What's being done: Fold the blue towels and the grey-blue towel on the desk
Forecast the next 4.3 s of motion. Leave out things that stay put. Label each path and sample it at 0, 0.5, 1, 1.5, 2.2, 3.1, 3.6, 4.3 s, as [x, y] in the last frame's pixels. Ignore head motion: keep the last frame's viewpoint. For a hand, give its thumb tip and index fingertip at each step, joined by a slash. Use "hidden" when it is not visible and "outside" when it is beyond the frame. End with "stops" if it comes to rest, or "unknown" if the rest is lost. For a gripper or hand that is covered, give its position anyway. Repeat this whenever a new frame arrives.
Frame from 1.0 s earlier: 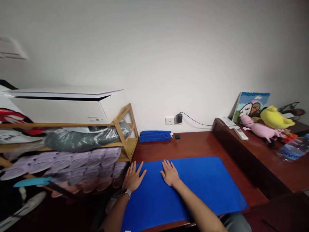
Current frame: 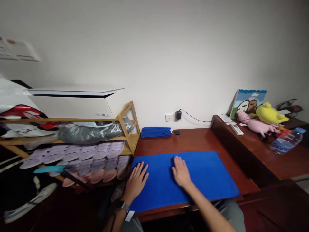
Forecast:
left hand: [147, 173]/[147, 164] [149, 181]/[148, 170] [145, 182]/[146, 172] [143, 193]/[143, 180] [139, 187]/[141, 178] [147, 163]/[146, 156] stops
right hand: [174, 167]/[175, 158] [188, 171]/[189, 163] [218, 169]/[220, 163] [154, 187]/[156, 174] [216, 172]/[219, 165] [211, 155]/[214, 150] [192, 154]/[194, 148] [209, 154]/[212, 150]

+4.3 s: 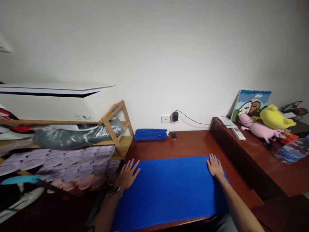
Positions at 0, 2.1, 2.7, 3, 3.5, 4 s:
blue towel with white tag: [174, 188] [175, 186] [150, 201] [134, 205] [132, 205] [125, 223]
left hand: [139, 169]/[138, 160] [249, 201]/[247, 199] [140, 211]/[141, 213] [104, 231]/outside outside/[109, 228] unknown
right hand: [207, 160]/[210, 154] [213, 153]/[215, 155] [157, 146]/[157, 146] unknown

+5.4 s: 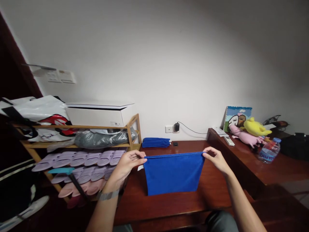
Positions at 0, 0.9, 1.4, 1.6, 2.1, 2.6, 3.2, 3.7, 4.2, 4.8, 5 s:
blue towel with white tag: [173, 173] [171, 179] [171, 185] [169, 182] [171, 182] [168, 184] stops
left hand: [147, 159]/[142, 158] [155, 151]/[154, 152] [163, 177]/[164, 170] [159, 185]/[158, 177] [158, 182]/[158, 174] [154, 191]/[153, 180] [171, 173]/[172, 166] [154, 171]/[153, 165] [167, 167]/[167, 159] [157, 169]/[154, 163] [157, 169]/[154, 163]
right hand: [203, 153]/[203, 154] [187, 148]/[189, 151] [175, 184]/[179, 175] [175, 177]/[174, 168] [179, 187]/[183, 177] [182, 169]/[182, 164] unknown

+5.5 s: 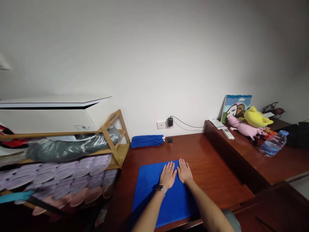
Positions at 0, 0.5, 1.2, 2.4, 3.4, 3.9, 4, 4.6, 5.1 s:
left hand: [174, 170]/[174, 163] [150, 173]/[147, 165] [167, 176]/[166, 168] [154, 194]/[152, 182] [174, 198]/[172, 185] [140, 212]/[137, 197] [141, 210]/[138, 195] [155, 197]/[153, 184] [141, 201]/[138, 188]
right hand: [178, 167]/[179, 160] [178, 169]/[180, 161] [178, 172]/[179, 164] [181, 183]/[183, 173] [182, 192]/[183, 181] [181, 198]/[183, 185] [180, 200]/[182, 187] [181, 200]/[182, 187] [180, 179]/[181, 169]

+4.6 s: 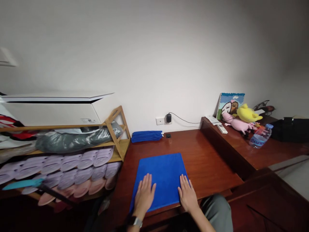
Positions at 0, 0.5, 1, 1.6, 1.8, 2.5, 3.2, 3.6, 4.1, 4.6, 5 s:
left hand: [155, 185]/[152, 174] [142, 189]/[139, 178] [162, 171]/[161, 163] [146, 173]/[143, 165] [163, 165]/[162, 157] [144, 167]/[142, 161] [162, 169]/[161, 161] [148, 171]/[145, 164] [159, 167]/[158, 158] [146, 165]/[145, 158] [151, 167]/[151, 159]
right hand: [178, 187]/[179, 176] [177, 169]/[178, 162] [177, 169]/[178, 162] [174, 160]/[175, 154] [174, 161]/[175, 154] [175, 161]/[176, 155] [175, 164]/[176, 157] [175, 162]/[176, 156] [173, 160]/[174, 154] [173, 160]/[175, 154] [175, 164]/[176, 157]

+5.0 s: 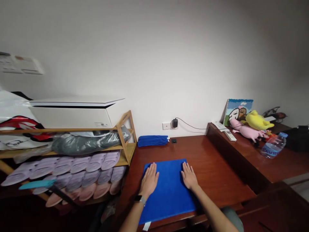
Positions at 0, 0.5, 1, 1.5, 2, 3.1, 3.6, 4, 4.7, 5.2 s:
left hand: [158, 172]/[157, 163] [152, 184]/[150, 174] [153, 184]/[151, 174] [163, 183]/[162, 173] [149, 189]/[147, 177] [147, 199]/[147, 186] [163, 180]/[162, 171] [152, 182]/[149, 173] [171, 174]/[169, 165] [154, 176]/[150, 168]
right hand: [181, 169]/[183, 162] [182, 172]/[183, 165] [183, 181]/[184, 172] [183, 180]/[183, 171] [185, 189]/[185, 179] [182, 177]/[183, 169] [182, 177]/[183, 169] [182, 174]/[182, 167] [180, 171]/[180, 163] [179, 165]/[180, 159]

